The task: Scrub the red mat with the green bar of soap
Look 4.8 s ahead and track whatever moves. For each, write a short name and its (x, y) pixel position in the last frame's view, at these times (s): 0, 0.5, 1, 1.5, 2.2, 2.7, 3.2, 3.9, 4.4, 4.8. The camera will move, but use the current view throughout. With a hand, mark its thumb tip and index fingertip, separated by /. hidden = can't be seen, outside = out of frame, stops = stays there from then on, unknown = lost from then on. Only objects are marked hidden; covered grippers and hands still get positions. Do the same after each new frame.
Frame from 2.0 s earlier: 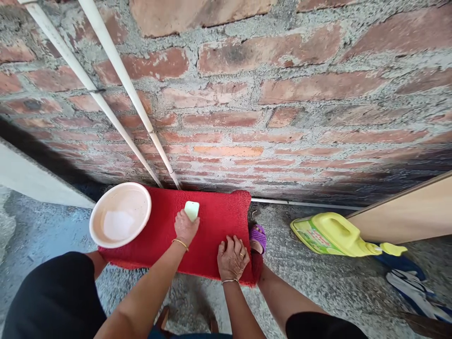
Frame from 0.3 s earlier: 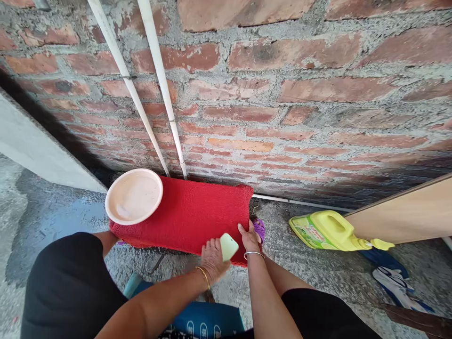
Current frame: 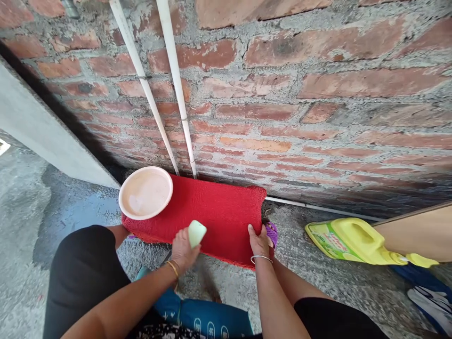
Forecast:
pale green soap bar: (196, 233) (194, 241) (171, 221) (173, 212) (178, 231) (176, 219) (192, 219) (207, 224) (225, 242) (191, 207)
left hand: (196, 245)/(189, 230) (192, 251)/(184, 236) (174, 227)/(164, 221) (176, 220)/(167, 211) (180, 240)/(170, 230) (180, 226)/(170, 218) (194, 229)/(186, 217) (208, 235)/(198, 222) (222, 253)/(215, 235) (195, 215)/(185, 208)

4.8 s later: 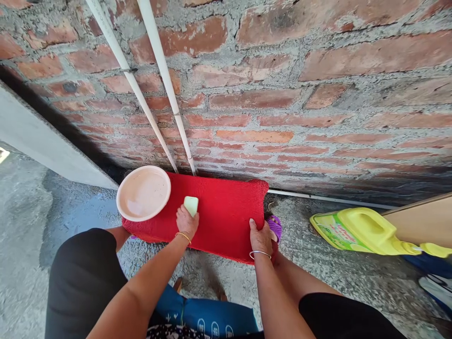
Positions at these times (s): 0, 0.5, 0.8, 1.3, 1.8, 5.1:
pale green soap bar: (191, 205) (184, 197) (223, 217) (196, 193) (205, 222) hidden
left hand: (195, 213)/(185, 206) (189, 203)/(178, 198) (221, 227)/(212, 211) (202, 199)/(191, 194) (199, 232)/(201, 215) (175, 235)/(175, 209)

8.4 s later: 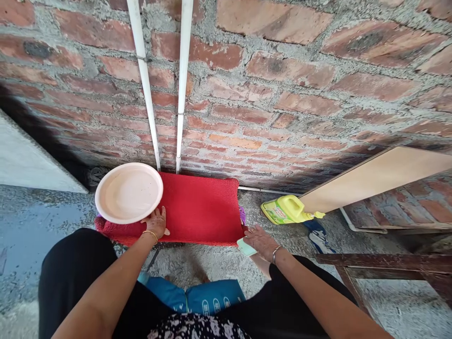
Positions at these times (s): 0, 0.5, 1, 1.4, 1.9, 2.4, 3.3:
pale green soap bar: (246, 247) (213, 246) (203, 221) (201, 209) (185, 208) (230, 210) (198, 202)
right hand: (242, 244)/(238, 243) (225, 243)/(217, 239) (211, 233)/(206, 224) (204, 219)/(204, 210) (187, 217)/(189, 208) (217, 216)/(221, 210) (196, 210)/(200, 204)

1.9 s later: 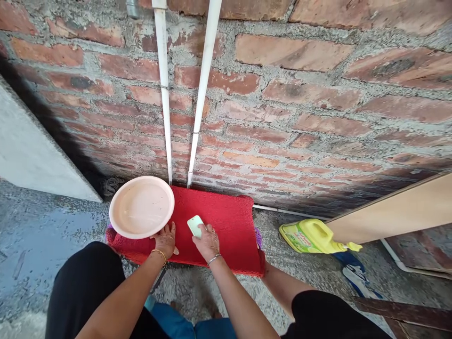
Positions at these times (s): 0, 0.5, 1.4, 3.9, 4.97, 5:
pale green soap bar: (196, 226) (244, 233) (209, 221) (236, 214) (214, 200) (206, 198)
right hand: (197, 236)/(199, 227) (230, 238)/(234, 232) (207, 230)/(211, 223) (229, 219)/(235, 217) (209, 206)/(212, 202) (202, 205)/(206, 200)

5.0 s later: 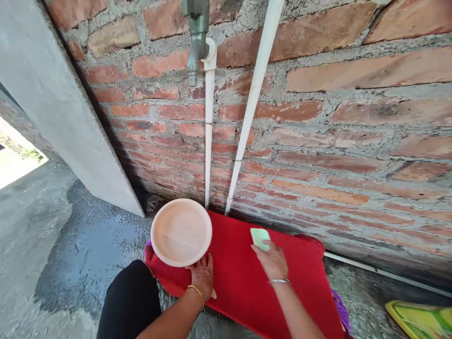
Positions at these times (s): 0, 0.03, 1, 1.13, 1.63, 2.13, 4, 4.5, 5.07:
pale green soap bar: (261, 238) (250, 234) (282, 243) (235, 232) (252, 237) hidden (368, 297) (362, 306) (335, 287)
left hand: (215, 299)/(211, 254) (215, 300)/(211, 254) (212, 300)/(210, 254) (212, 300)/(210, 254) (210, 298)/(210, 255) (210, 297)/(211, 255) (208, 289)/(208, 254) (208, 288)/(208, 254) (212, 294)/(208, 259)
right hand: (254, 245)/(259, 241) (245, 241)/(250, 237) (277, 251)/(284, 248) (234, 242)/(238, 235) (250, 249)/(253, 241) unknown

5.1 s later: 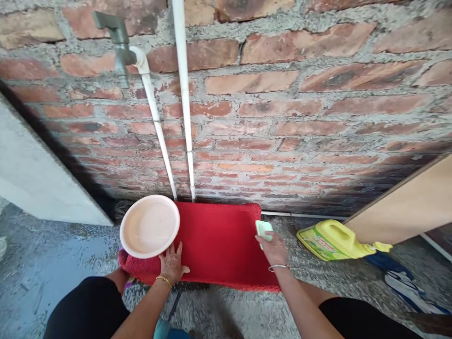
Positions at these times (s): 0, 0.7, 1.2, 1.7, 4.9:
pale green soap bar: (264, 230) (200, 239) (189, 228) (217, 242) (194, 248)
left hand: (186, 269)/(180, 242) (170, 274)/(164, 262) (169, 277)/(166, 266) (167, 280)/(165, 265) (166, 280)/(166, 266)
right hand: (256, 236)/(262, 233) (197, 248)/(201, 240) (187, 238)/(193, 231) (200, 251)/(205, 247) (197, 262)/(199, 253)

